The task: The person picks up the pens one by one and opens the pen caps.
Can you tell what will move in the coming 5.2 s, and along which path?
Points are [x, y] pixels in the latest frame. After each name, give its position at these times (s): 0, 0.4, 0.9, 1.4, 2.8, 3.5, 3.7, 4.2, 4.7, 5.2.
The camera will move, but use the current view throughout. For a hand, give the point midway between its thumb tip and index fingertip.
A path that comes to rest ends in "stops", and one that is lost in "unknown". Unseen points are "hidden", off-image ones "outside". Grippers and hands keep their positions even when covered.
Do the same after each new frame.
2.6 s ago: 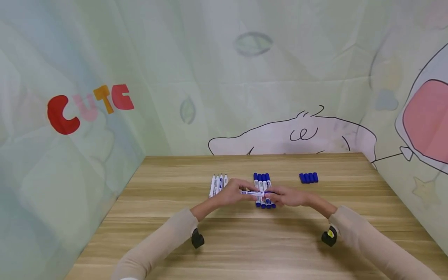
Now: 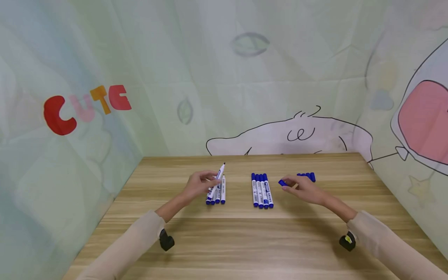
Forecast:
white marker with blue end: [216, 182] [206, 179] [203, 184] [204, 188] stops
blue marker cap: [282, 183] [282, 184] [283, 184] [282, 185] [284, 188] [285, 188] [286, 188] [291, 184] [295, 179] [306, 173]
left hand: [211, 177] [200, 175] [197, 178] [199, 183] [200, 184] [201, 179] [206, 179] [222, 182] [234, 187] [238, 191]
right hand: [272, 185] [272, 185] [273, 186] [272, 187] [274, 191] [274, 190] [276, 189] [281, 185] [286, 182] [295, 174]

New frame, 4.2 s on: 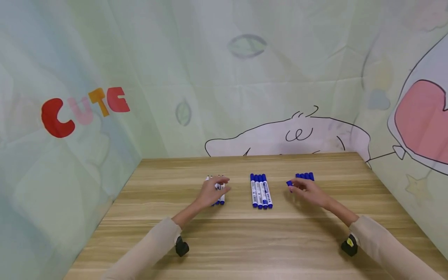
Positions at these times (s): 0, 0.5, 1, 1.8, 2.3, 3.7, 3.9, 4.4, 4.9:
blue marker cap: [290, 184] [294, 179] [305, 173] [318, 174] [316, 176] hidden hidden [316, 177] [316, 177]
left hand: [221, 183] [233, 188] [237, 191] [237, 193] [237, 193] [236, 192] [236, 191] [238, 186] [241, 180]
right hand: [280, 186] [284, 182] [293, 174] [307, 175] [306, 173] [289, 174] [280, 176] [272, 181] [272, 183]

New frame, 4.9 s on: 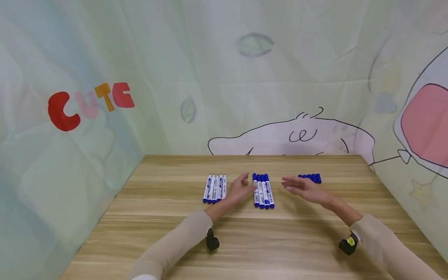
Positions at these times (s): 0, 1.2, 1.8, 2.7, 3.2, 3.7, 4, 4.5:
white marker with blue end: [255, 191] [254, 190] [248, 191] [244, 189] [245, 185] [248, 188] [251, 190] [254, 191]
blue marker cap: [254, 177] [253, 176] [250, 177] [251, 178] [259, 176] [266, 179] [269, 186] [270, 190]
right hand: [275, 183] [275, 186] [276, 187] [277, 187] [274, 187] [272, 186] [268, 182] [263, 185]

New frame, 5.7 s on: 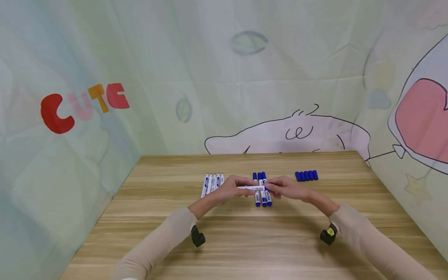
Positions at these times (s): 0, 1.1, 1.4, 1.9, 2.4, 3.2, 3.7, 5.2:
white marker with blue end: [252, 188] [232, 178] [233, 178] [226, 178] [215, 178] [203, 183] [199, 186] [201, 189]
blue marker cap: [269, 187] [290, 180] [285, 178] [284, 181] [285, 184] [285, 186] stops
left hand: [248, 188] [225, 177] [226, 177] [221, 176] [210, 174] [197, 178] [194, 180] [194, 177]
right hand: [258, 188] [277, 181] [274, 180] [272, 182] [274, 184] [275, 187] [275, 189] [275, 191]

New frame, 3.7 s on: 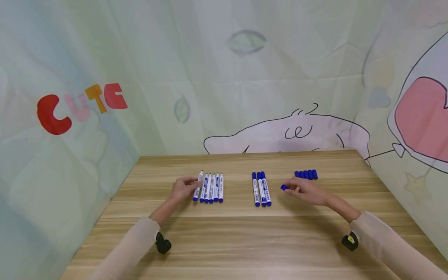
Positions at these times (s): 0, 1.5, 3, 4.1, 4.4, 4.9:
blue marker cap: [284, 187] [284, 189] [308, 171] [320, 173] stops
left hand: [193, 180] [193, 177] [234, 184] [238, 186] stops
right hand: [274, 189] [275, 191] [298, 172] [309, 171] stops

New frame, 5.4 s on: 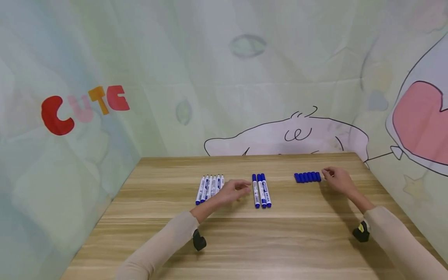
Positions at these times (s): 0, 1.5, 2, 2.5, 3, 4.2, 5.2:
white marker with blue end: [255, 192] [255, 192] [255, 192] [249, 192] [243, 190] [250, 192] [250, 189]
blue marker cap: [254, 177] [254, 177] [254, 177] [253, 178] [251, 179] [266, 191] [265, 189]
right hand: [312, 171] [279, 181] [280, 182] [281, 183] [280, 185] [254, 185] [254, 193]

